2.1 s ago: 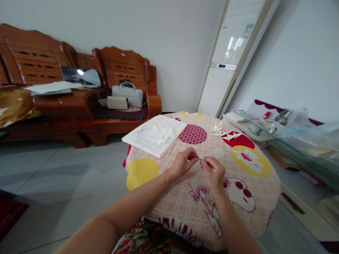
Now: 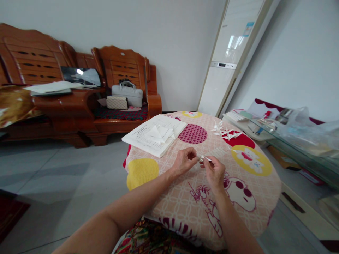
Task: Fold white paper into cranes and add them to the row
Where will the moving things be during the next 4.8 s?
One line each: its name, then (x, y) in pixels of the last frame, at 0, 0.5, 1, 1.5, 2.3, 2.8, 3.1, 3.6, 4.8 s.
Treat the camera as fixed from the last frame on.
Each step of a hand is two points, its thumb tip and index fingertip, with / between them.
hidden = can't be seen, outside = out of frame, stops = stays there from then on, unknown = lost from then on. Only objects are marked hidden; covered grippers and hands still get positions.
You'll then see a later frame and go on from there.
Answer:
left hand: (198, 158)/(197, 159) (198, 154)/(194, 156) (198, 153)/(193, 154) (199, 155)/(196, 154) (203, 157)/(200, 161) (204, 158)/(200, 162) (205, 161)/(201, 164) (203, 159)/(200, 165) (201, 159)/(197, 164)
right hand: (204, 159)/(202, 159) (205, 157)/(204, 158) (205, 157)/(204, 157) (205, 157)/(204, 157) (201, 157)/(201, 163) (205, 157)/(204, 164) (206, 158)/(206, 164) (209, 155)/(208, 165) (205, 158)/(204, 168)

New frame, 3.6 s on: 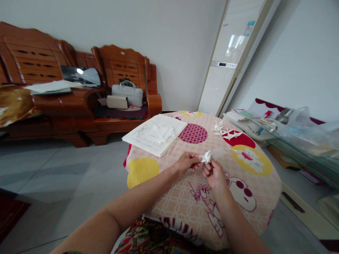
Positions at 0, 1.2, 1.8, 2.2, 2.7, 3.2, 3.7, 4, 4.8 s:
white paper crane: (207, 157) (201, 161) (201, 159) (204, 161) (203, 157) (203, 150) stops
left hand: (204, 158)/(201, 164) (201, 159)/(197, 164) (200, 156)/(196, 162) (203, 159)/(199, 166) (203, 156)/(197, 161) (202, 149)/(198, 157) stops
right hand: (210, 155)/(209, 164) (205, 157)/(204, 167) (203, 159)/(202, 162) (206, 159)/(207, 165) (205, 155)/(206, 164) (205, 149)/(206, 159) stops

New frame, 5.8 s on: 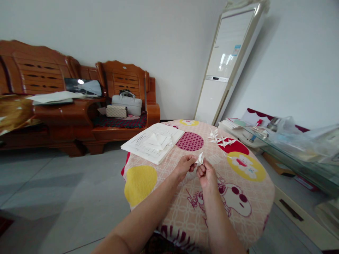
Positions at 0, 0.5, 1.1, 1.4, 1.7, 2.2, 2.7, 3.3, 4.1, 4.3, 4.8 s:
left hand: (199, 157)/(195, 165) (198, 157)/(194, 163) (196, 156)/(193, 162) (195, 155)/(191, 162) (194, 154)/(189, 161) (192, 152)/(188, 162) (193, 154)/(193, 162) (195, 160)/(192, 163) (197, 161)/(195, 164) (196, 159)/(193, 164) (195, 157)/(191, 162)

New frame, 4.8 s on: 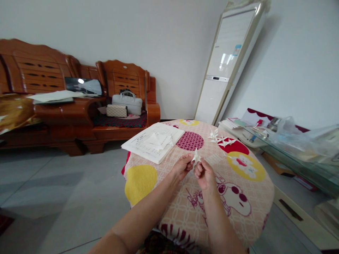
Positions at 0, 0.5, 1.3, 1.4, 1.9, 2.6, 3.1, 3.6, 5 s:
left hand: (195, 157)/(191, 161) (196, 156)/(192, 163) (199, 160)/(194, 165) (199, 160)/(194, 165) (197, 161)/(192, 166) (198, 162)/(194, 166) (198, 163)/(196, 165) (197, 161)/(194, 164) (196, 161)/(194, 164)

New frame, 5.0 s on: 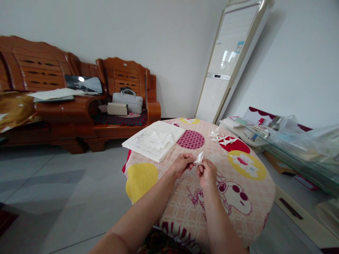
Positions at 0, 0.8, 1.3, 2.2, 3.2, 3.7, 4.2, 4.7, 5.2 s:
left hand: (197, 159)/(195, 163) (197, 160)/(194, 163) (196, 161)/(193, 163) (196, 160)/(194, 163) (196, 156)/(193, 161) (190, 154)/(188, 156) (192, 155)/(189, 157) (193, 155)/(190, 158) (192, 155)/(194, 156)
right hand: (202, 158)/(203, 167) (201, 159)/(204, 168) (201, 158)/(204, 168) (205, 156)/(205, 166) (211, 155)/(209, 169) (205, 157)/(204, 161) (200, 159)/(200, 156) (201, 159)/(200, 158) (200, 159)/(198, 159)

